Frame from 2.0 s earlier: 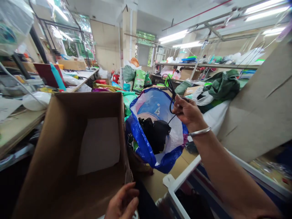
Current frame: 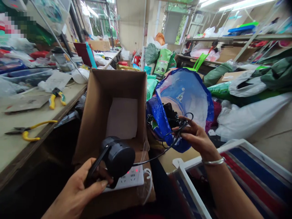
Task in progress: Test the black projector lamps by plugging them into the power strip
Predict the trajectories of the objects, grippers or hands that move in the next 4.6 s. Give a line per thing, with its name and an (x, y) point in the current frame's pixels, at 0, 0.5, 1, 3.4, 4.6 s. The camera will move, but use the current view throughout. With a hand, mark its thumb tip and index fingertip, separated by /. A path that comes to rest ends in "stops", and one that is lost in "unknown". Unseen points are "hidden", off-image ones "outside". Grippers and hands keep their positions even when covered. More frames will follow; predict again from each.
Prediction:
black projector lamp: (116, 158) (103, 156) (51, 140) (122, 150) (148, 170)
right hand: (179, 135)/(177, 121) (167, 139)/(161, 133) (171, 130)/(168, 134) (138, 171)/(139, 175) (162, 179)/(153, 168)

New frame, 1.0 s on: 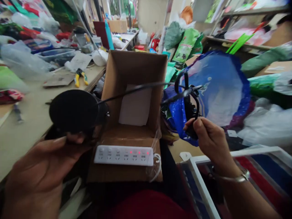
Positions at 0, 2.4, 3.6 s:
black projector lamp: (77, 114) (132, 135) (156, 156)
left hand: (65, 139)/(70, 133) (128, 146)/(127, 139) (147, 170)/(149, 150)
right hand: (187, 123)/(182, 126) (146, 156)/(146, 160) (169, 167)/(160, 156)

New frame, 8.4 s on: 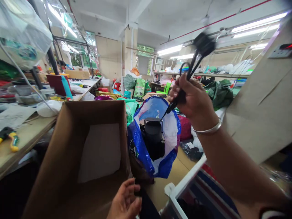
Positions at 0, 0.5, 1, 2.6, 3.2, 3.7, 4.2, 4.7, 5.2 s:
black projector lamp: (153, 132) (129, 191) outside outside outside outside outside outside outside
left hand: (136, 194)/(133, 174) (119, 206)/(116, 186) outside outside unknown
right hand: (181, 72)/(180, 82) (151, 122)/(150, 133) (131, 178)/(129, 185) (145, 217)/outside (155, 179)/(155, 178) (154, 191)/(156, 188) outside outside outside

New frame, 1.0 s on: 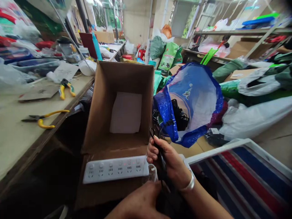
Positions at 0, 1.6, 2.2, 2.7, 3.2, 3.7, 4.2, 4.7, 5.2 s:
black projector lamp: (171, 198) (156, 192) (144, 206) (108, 194) (100, 169) (102, 154) (109, 149) (116, 147) (115, 147)
left hand: outside/(179, 196) outside/(150, 204) outside/(135, 193) (87, 205)/(93, 175) (75, 182)/(80, 159) (83, 169)/(82, 151) (101, 160)/(98, 148) (107, 157)/(103, 145) (107, 160)/(103, 147)
right hand: (153, 138)/(151, 143) (158, 166)/(151, 165) (170, 147)/(170, 146) (167, 154)/(169, 153) (157, 172)/(157, 172) (144, 164)/(143, 163) (143, 173)/(137, 174) (147, 165)/(147, 163) (145, 159)/(145, 159)

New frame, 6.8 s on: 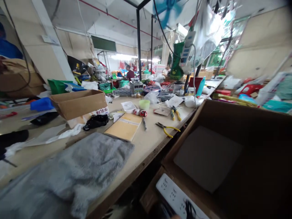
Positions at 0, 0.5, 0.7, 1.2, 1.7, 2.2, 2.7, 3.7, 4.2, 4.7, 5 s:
black projector lamp: outside outside outside outside outside outside outside outside outside (168, 182) (176, 187)
yellow-handled long-nose pliers: (166, 128) (166, 128) (166, 127) (204, 194) outside outside outside (152, 128) stops

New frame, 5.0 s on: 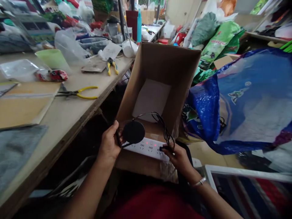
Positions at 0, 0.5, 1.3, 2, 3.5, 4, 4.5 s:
black projector lamp: (133, 133) (139, 123) (141, 117) (142, 121) (168, 154) (163, 149) (169, 159)
left hand: (120, 120)/(119, 129) (120, 112)/(125, 124) (125, 104)/(129, 116) (128, 107)/(130, 119) (167, 187)/(154, 180) (166, 169)/(158, 140) (166, 174)/(163, 158)
right hand: (164, 150)/(162, 149) (159, 155)/(157, 155) (154, 154)/(152, 155) (154, 152)/(152, 153) (183, 145)/(160, 148) (179, 155)/(164, 151) (186, 150)/(167, 146)

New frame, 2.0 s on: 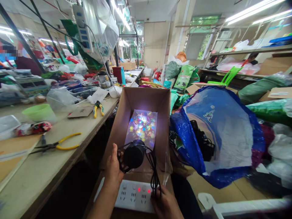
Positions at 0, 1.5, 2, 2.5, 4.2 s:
black projector lamp: (134, 155) (166, 199) (159, 191) (169, 207) hidden
large blue woven bag: (218, 134) (218, 134) (218, 134) (218, 134) (204, 138)
left hand: (116, 142)/(119, 155) outside outside/(150, 182) outside/(159, 209) (166, 159)/(169, 164)
right hand: (153, 196)/(152, 199) (181, 180)/(157, 191) (179, 197)/(162, 194) (186, 186)/(164, 185) outside/(271, 211)

